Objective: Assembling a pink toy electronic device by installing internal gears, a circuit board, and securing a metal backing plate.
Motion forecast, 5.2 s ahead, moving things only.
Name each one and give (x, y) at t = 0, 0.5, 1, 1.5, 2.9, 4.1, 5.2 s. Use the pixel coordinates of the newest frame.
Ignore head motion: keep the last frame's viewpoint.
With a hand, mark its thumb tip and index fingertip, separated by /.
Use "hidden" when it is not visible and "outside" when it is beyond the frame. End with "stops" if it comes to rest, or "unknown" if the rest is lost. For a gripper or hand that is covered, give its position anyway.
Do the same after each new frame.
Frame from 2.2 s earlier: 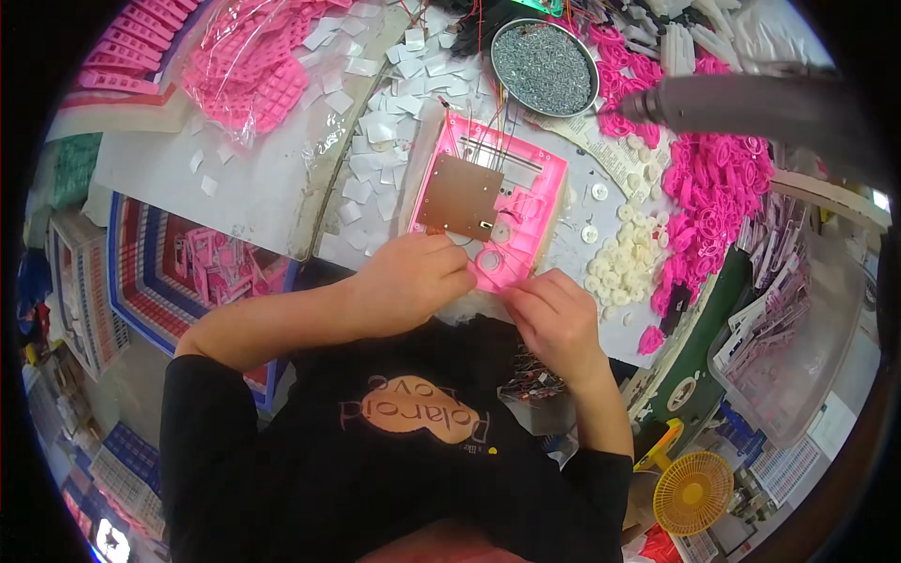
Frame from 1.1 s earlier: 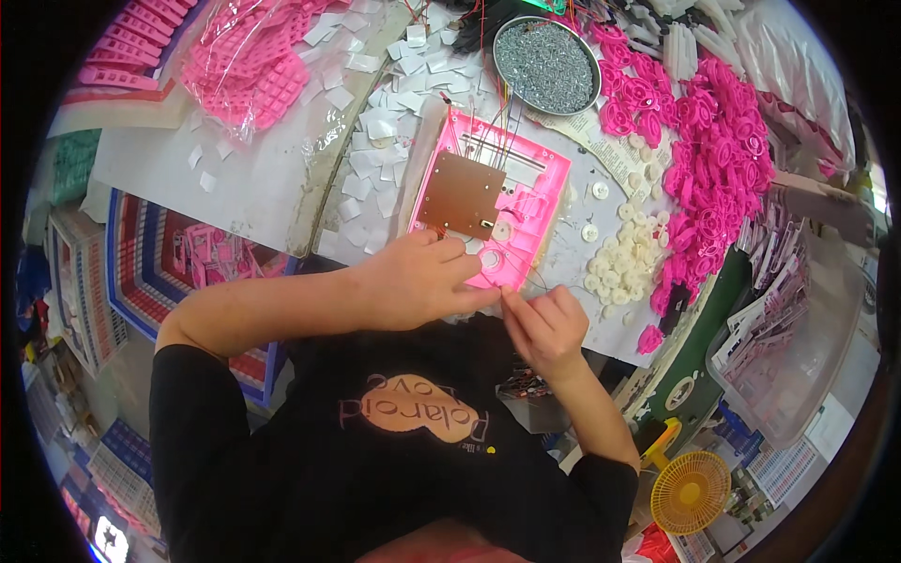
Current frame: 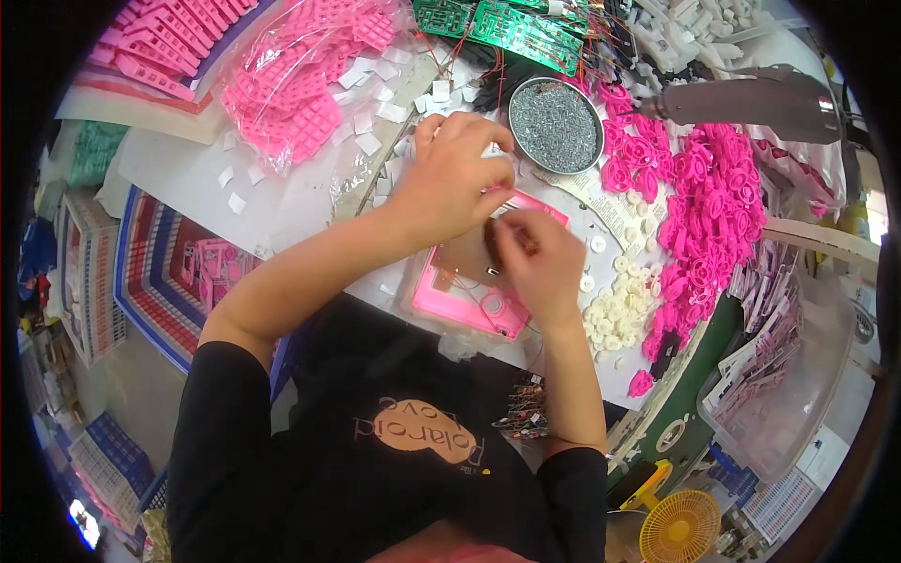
left hand: (507, 193)/(503, 182) (506, 215)/(508, 204) (498, 212)/(498, 207) (501, 228)/(498, 221) (506, 217)/(501, 209) (479, 175)/(480, 161) (490, 231)/(491, 218)
right hand: (499, 229)/(501, 221) (537, 238)/(539, 216) (535, 208)/(536, 198) (511, 275)/(512, 266) (530, 270)/(519, 250) (528, 252)/(528, 230) (518, 241)/(518, 222)

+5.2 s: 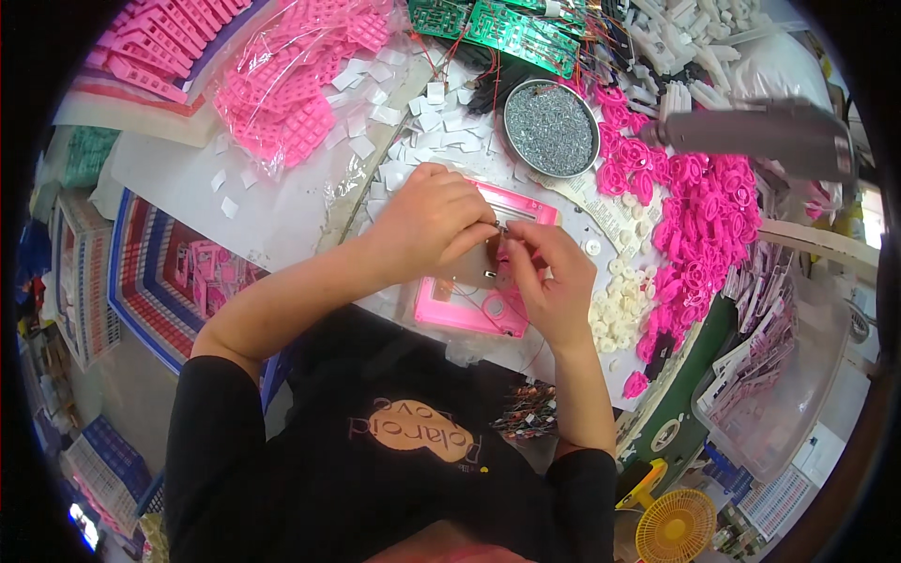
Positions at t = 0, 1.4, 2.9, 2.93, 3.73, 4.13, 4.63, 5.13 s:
white plastic housing: hidden (494, 262) (464, 262) (464, 262) (467, 265) (475, 259) (470, 258) (460, 260)
left hand: (484, 234)/(485, 222) (465, 218)/(466, 209) (470, 240)/(460, 234) (470, 239)/(459, 235) (467, 244)/(455, 233) (460, 243)/(454, 232) (466, 233)/(460, 222) (458, 237)/(446, 228)
right hand: (512, 245)/(513, 225) (516, 284)/(513, 231) (492, 285)/(490, 250) (491, 284)/(490, 251) (498, 282)/(492, 252) (485, 275)/(492, 232) (480, 274)/(487, 237) (476, 279)/(474, 245)

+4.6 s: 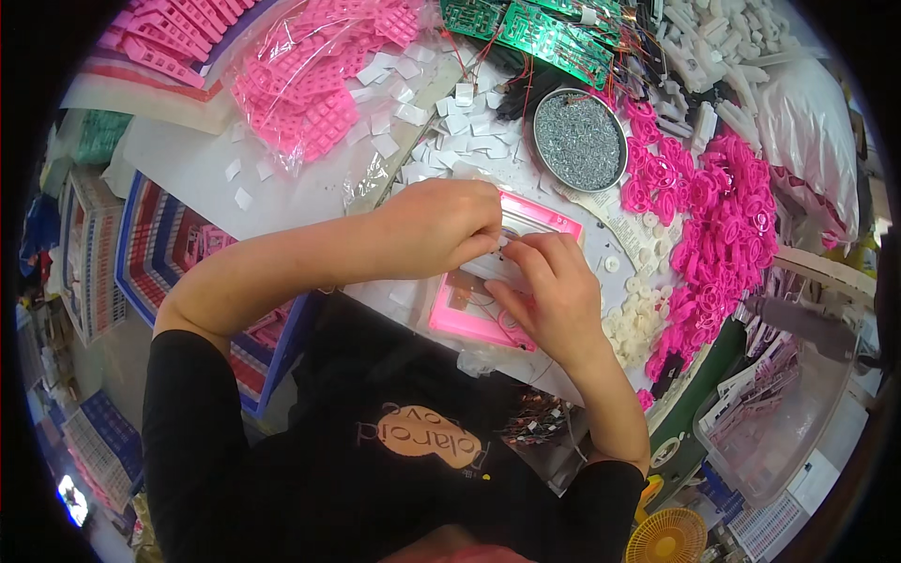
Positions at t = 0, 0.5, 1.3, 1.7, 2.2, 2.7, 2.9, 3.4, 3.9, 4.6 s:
grey electric screwdriver: (805, 322) (805, 322) (805, 322) (782, 243) (710, 404) (684, 369) (662, 334) (637, 353) (677, 280) (824, 223)
white plastic housing: (490, 267) (479, 269) (484, 268) (484, 268) (485, 269) (487, 271) (493, 268) (488, 271) (503, 274) (531, 214)
left hand: (488, 243)/(483, 231) (479, 246)/(468, 236) (522, 192)/(519, 179) (573, 148)/(563, 140) (504, 299)/(510, 285) (476, 285)/(486, 237) (463, 285)/(476, 243) (473, 287)/(481, 250) (470, 288)/(482, 259) (481, 277)/(505, 215)
right hand: (499, 285)/(510, 249) (494, 290)/(496, 256) (758, 251)/(805, 247) (744, 219)/(770, 176) (642, 426)/(694, 348) (615, 362)/(652, 307) (572, 308)/(606, 251) (516, 313)/(559, 272) (527, 313)/(562, 207) (566, 204)/(575, 197)

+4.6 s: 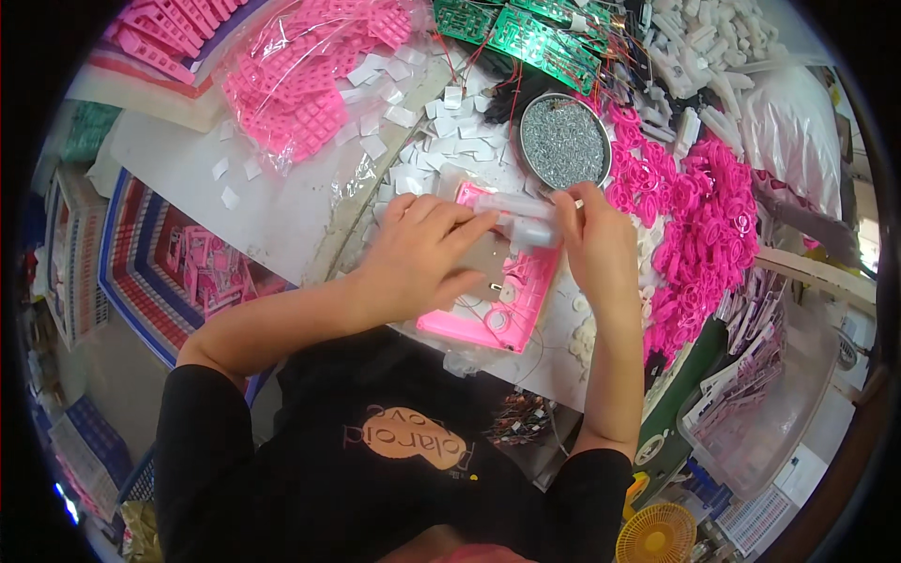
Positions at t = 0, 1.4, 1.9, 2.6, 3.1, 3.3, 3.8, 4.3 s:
grey electric screwdriver: (805, 225) (758, 182) (734, 339) (734, 327) (723, 285) (704, 284) (849, 242) (849, 242)
white plastic housing: (518, 217) (540, 241) (540, 241) (540, 241) (540, 241) (540, 241) (510, 228) hidden
left hand: (467, 278)/(492, 218) (563, 160)/(559, 154) (543, 270)/(547, 264) (543, 258)/(546, 252) (523, 256)/(526, 239) (519, 254)/(525, 237) (468, 248)/(498, 208) (311, 298)/(329, 252)
right hand: (551, 208)/(560, 200) (745, 198)/(750, 146) (683, 320)/(727, 242) (676, 304)/(711, 253) (617, 228)/(641, 204) (583, 222)/(606, 216) (680, 226)/(695, 189) (636, 274)/(656, 248)

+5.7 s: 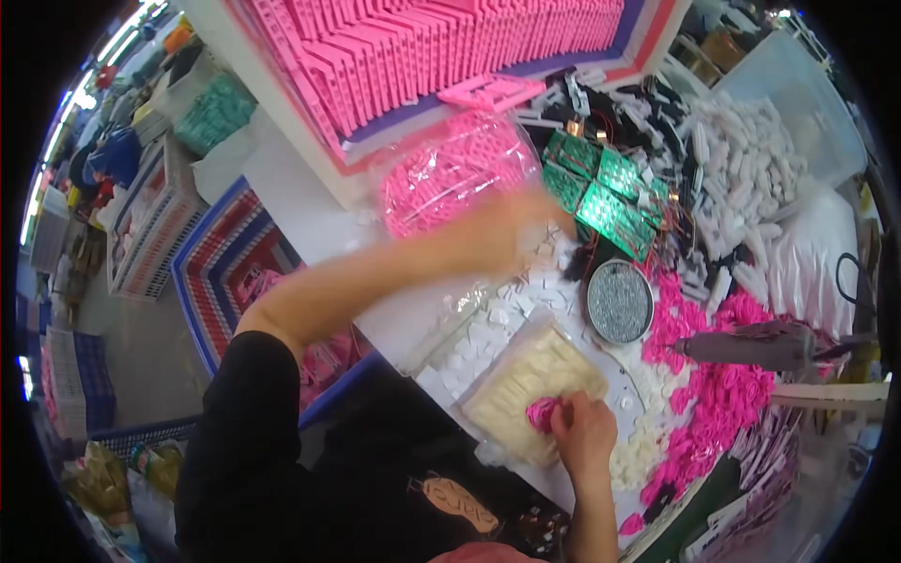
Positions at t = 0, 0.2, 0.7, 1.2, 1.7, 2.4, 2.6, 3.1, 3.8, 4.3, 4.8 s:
pink toy panel with empty keypad holes: hidden hidden hidden hidden (523, 299) (584, 358) (585, 363) (574, 364) (565, 370) (555, 374) (566, 348)
clear cartoon-printed faceplate: hidden hidden hidden hidden (744, 526) (544, 372) (548, 377) (550, 373) (544, 376) (543, 385) (555, 359)
left hand: (553, 264)/(564, 229) (488, 56)/(471, 43) outside (382, 71)/(390, 59) (482, 307)/(500, 276) (522, 377)/(541, 354) (521, 364)/(530, 317) (542, 390)/(542, 287) (543, 389)/(539, 290) (542, 337)/(534, 280) (512, 283)/(522, 307)
right hand: (558, 408)/(567, 404) (553, 406)/(561, 406) (540, 408)/(549, 402) (703, 463)/(710, 460) (744, 538)/(743, 541) (586, 444)/(623, 415) (581, 408)/(609, 378) (555, 404)/(591, 373) (554, 408)/(591, 376) (562, 421)/(591, 372) (556, 423)/(579, 383)

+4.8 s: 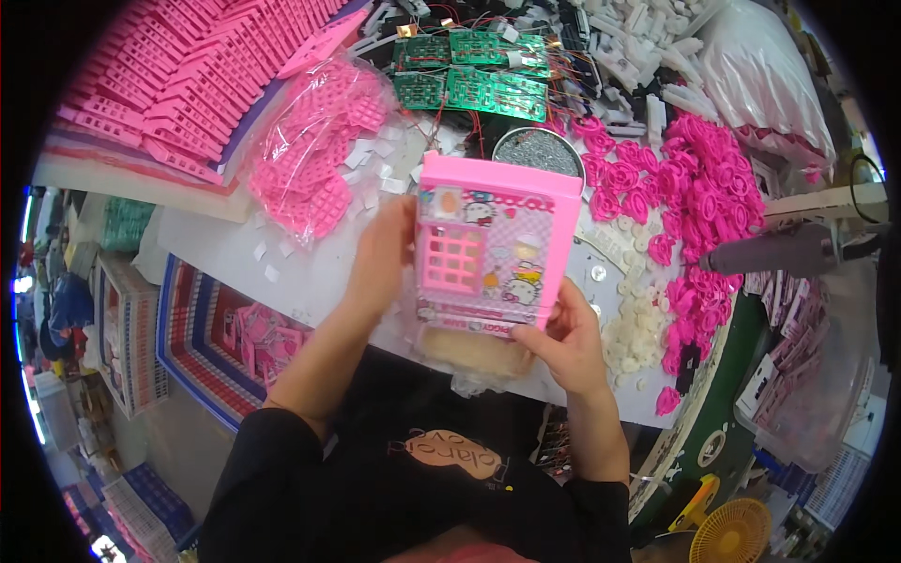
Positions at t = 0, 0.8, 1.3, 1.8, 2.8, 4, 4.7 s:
pink toy panel with empty keypad holes: (493, 245) (493, 266) (526, 257) (490, 304) stops
clear cartoon-printed faceplate: (483, 262) (483, 286) (506, 285) hidden hidden hidden hidden
left hand: (400, 205)/(428, 223) (417, 210)/(440, 207) (442, 246)/(451, 233) (420, 345)/(444, 324) (513, 304)/(500, 294) (481, 334)/(498, 307) (529, 180)/(528, 175)
right hand: (515, 329)/(523, 276) (520, 329)/(514, 306) (557, 287)/(575, 272) (508, 381)/(510, 339) (543, 297)/(535, 278) (520, 316)/(523, 307) (530, 313)/(538, 288)

